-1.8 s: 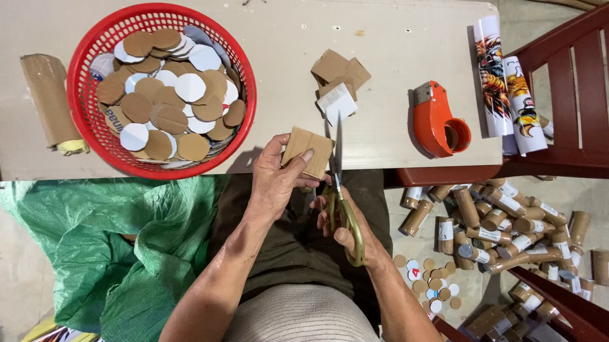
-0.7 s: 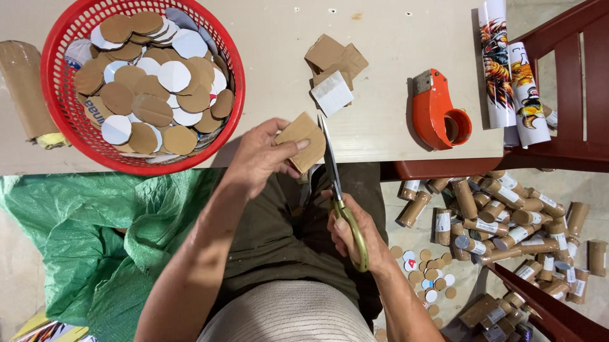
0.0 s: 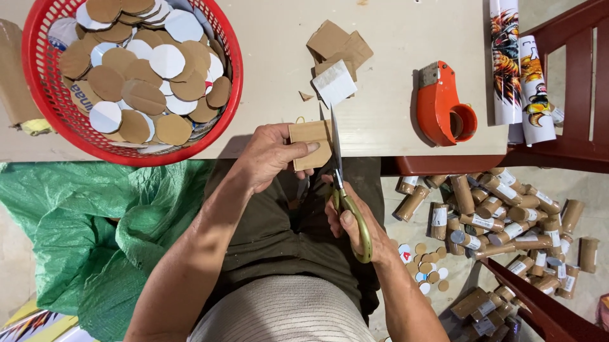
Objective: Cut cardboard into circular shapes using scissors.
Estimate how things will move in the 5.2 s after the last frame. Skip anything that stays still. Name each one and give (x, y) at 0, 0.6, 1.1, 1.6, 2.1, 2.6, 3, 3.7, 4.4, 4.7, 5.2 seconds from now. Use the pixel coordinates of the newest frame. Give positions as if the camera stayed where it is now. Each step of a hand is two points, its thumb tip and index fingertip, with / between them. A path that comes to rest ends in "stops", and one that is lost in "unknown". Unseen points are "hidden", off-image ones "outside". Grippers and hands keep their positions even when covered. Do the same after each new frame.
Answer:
gold-handled scissors: (339, 182) (344, 186) (343, 184) (338, 188) (336, 186) (336, 175) (334, 175) (334, 163) (320, 146) (368, 175) (389, 181)
brown cardboard piece: (310, 144) (321, 130) (318, 136) (308, 139) (305, 143) (311, 137) (306, 133) (303, 125) (218, 71) (207, 68) (207, 68)
left hand: (314, 146)/(317, 145) (325, 148)/(331, 155) (320, 151)/(315, 164) (314, 143)/(319, 142) (310, 150)/(308, 156) (309, 142)/(308, 150) (308, 135)/(312, 140) (302, 124)/(297, 139) (214, 73)/(199, 82) (291, 79)/(262, 55) (346, 102)/(335, 61)
right hand: (345, 213)/(325, 175) (342, 211)/(333, 203) (349, 208)/(326, 189) (339, 214)/(324, 191) (343, 210)/(321, 194) (346, 202)/(322, 177) (338, 198)/(320, 180) (342, 192)/(321, 171) (327, 163)/(314, 170) (376, 203)/(346, 181) (390, 202)/(370, 181)

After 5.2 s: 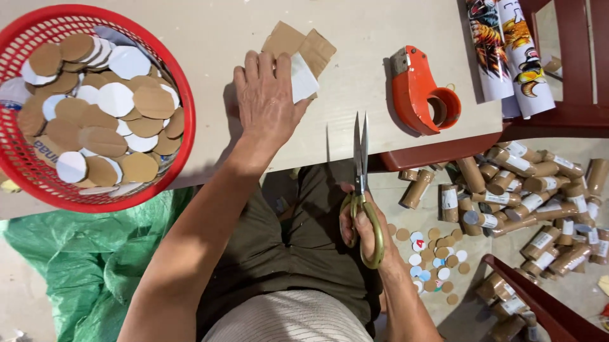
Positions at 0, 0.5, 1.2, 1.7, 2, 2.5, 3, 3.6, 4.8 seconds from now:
gold-handled scissors: (361, 185) (315, 187) (310, 200) (313, 201) (314, 203) (318, 217) (312, 221) (309, 223) (307, 228)
white cardboard piece: (299, 79) (281, 141) (273, 150) (280, 162) (278, 162) (277, 173) (279, 174) (279, 189) (280, 191)
left hand: (307, 101)/(284, 59) (284, 147)/(270, 126) (266, 151)/(274, 128) (283, 170)/(291, 174) (280, 173)/(282, 181) (274, 188)/(269, 193) (273, 181)/(280, 175) (270, 191)/(276, 192) (272, 202)/(269, 213)
right hand: (360, 213)/(345, 184) (311, 225)/(308, 186) (309, 228)/(300, 212) (312, 242)/(307, 210) (314, 235)/(303, 214) (321, 243)/(308, 227) (311, 264)/(307, 224) (315, 267)/(302, 225) (313, 273)/(299, 229)

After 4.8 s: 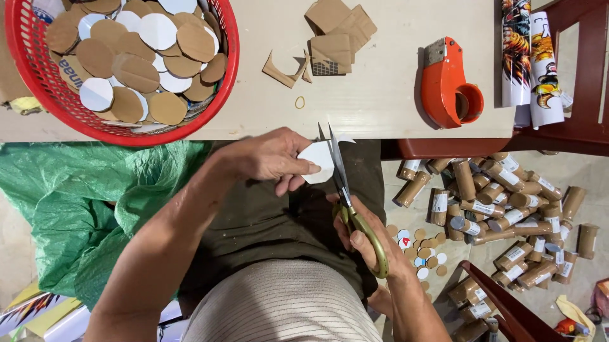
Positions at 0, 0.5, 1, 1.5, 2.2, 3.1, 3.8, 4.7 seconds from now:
gold-handled scissors: (344, 197) (341, 193) (338, 199) (338, 207) (336, 215) (394, 185) (346, 184) (340, 202)
white cardboard piece: (317, 161) (313, 153) (306, 158) (301, 164) (284, 160) (174, 83) stops
brown cardboard piece with black grid print: (330, 55) (330, 55) (330, 55) (330, 55) (330, 55) (347, 53) (308, 135) (301, 155)
left hand: (314, 167)/(307, 178) (320, 164)/(325, 168) (306, 162)/(303, 174) (300, 156)/(296, 173) (285, 155)/(270, 163) (344, 82)/(332, 35) (307, 117)/(304, 122) (310, 137)/(306, 142)
right hand: (355, 233)/(329, 201) (340, 228)/(331, 201) (350, 229)/(326, 210) (344, 242)/(328, 213) (337, 241)/(325, 229) (400, 207)/(370, 191) (340, 219)/(336, 186) (342, 223)/(327, 213)

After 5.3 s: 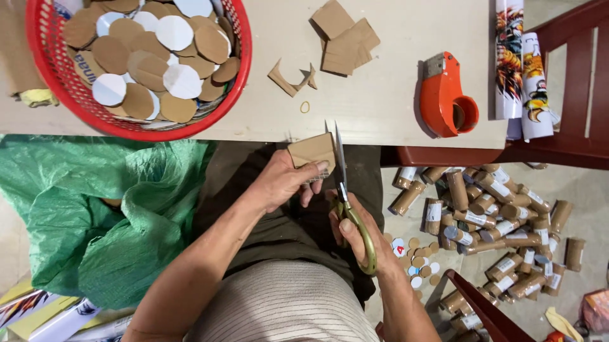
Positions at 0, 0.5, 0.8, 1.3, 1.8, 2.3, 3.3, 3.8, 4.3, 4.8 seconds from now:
gold-handled scissors: (343, 194) (341, 202) (341, 198) (346, 192) (346, 201) (347, 193) (351, 184) (350, 196) (350, 189) (344, 194)
brown cardboard piece with black grid print: (313, 155) (307, 156) (311, 143) (318, 152) (320, 150) (325, 155) (327, 148) (321, 150) (326, 158) (317, 165)
left hand: (324, 165)/(327, 170) (315, 163)/(308, 170) (324, 160)/(323, 168) (330, 160)/(326, 168) (323, 160)/(314, 164) (334, 162)/(327, 177) (333, 150)/(333, 159) (328, 152)/(328, 159) (332, 158)/(329, 172) (324, 167)/(316, 179)
right hand: (345, 223)/(328, 198) (342, 222)/(328, 218) (341, 218)/(323, 211) (353, 215)/(327, 202) (350, 221)/(329, 215) (354, 219)/(330, 201) (359, 217)/(336, 195) (357, 221)/(333, 209) (358, 221)/(334, 194) (355, 228)/(329, 198)

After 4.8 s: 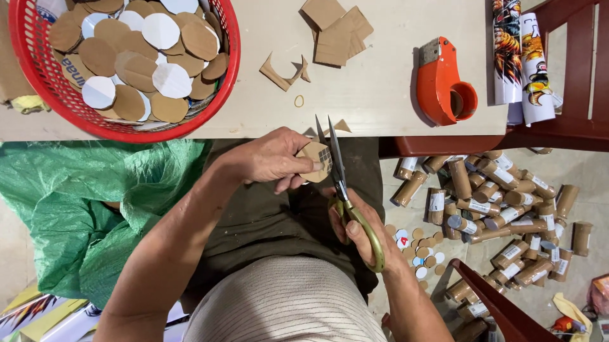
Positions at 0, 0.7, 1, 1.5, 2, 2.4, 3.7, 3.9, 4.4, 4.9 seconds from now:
gold-handled scissors: (341, 190) (340, 195) (334, 200) (372, 191) (380, 186) (346, 178) (343, 191) (342, 189) (340, 190) (338, 193)
brown cardboard piece with black grid print: (313, 161) (311, 167) (225, 111) (106, 63) stops
brown cardboard piece: (333, 48) (333, 48) (333, 48) (333, 48) (347, 67) (312, 127) (316, 137) (317, 148) (314, 151) (310, 142)
left hand: (320, 164)/(313, 176) (316, 167)/(314, 179) (199, 129)/(220, 118) (354, 82)/(339, 43) (331, 65)/(328, 61) (299, 117)/(306, 119) (317, 131)/(321, 135) (326, 158)/(324, 173) (321, 159)/(308, 173) (316, 156)/(324, 157)
right hand: (351, 224)/(326, 195) (346, 226)/(329, 202) (335, 226)/(324, 215) (373, 213)/(355, 202) (380, 204)/(362, 196) (344, 216)/(332, 178) (341, 214)/(327, 204) (341, 219)/(332, 202) (349, 213)/(323, 203) (341, 219)/(326, 215)

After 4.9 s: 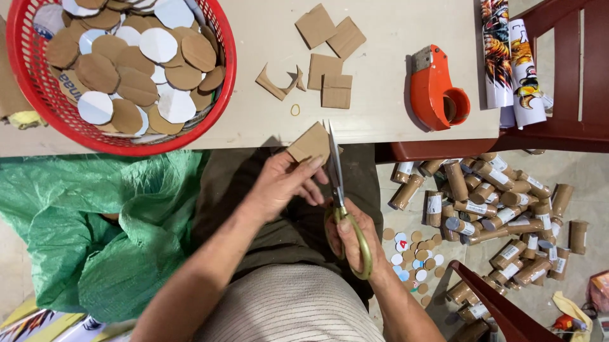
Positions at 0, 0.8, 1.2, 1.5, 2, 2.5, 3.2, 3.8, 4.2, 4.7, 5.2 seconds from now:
gold-handled scissors: (339, 197) (341, 199) (338, 196) (343, 193) (342, 204) (336, 209) (352, 209) (386, 192) (364, 181) (341, 177) (340, 179)
brown cardboard piece: (311, 146) (314, 157) (311, 149) (320, 157) (299, 159) (304, 181) (155, 96) (134, 106) stops
creased brown cardboard square: (336, 91) (336, 91) (336, 91) (336, 91) (336, 91) (336, 91) (336, 91) (345, 98) (320, 110) (316, 138) (321, 143)
left hand: (317, 160)/(325, 161) (320, 164)/(304, 181) (317, 154)/(324, 162) (326, 164)/(327, 175) (302, 169)/(307, 173) (306, 188)/(301, 197) (164, 112)/(145, 101) (351, 114)/(346, 75) (321, 111)/(316, 110) (319, 148)/(324, 152) (324, 154)/(330, 159)
right hand: (343, 223)/(328, 219) (347, 219)/(326, 213) (339, 224)/(335, 224) (351, 218)/(328, 206) (348, 236)/(330, 211) (347, 250)/(321, 207) (359, 237)/(342, 223) (393, 221)/(368, 201) (360, 208)/(348, 186) (333, 215)/(326, 174) (335, 214)/(323, 192)

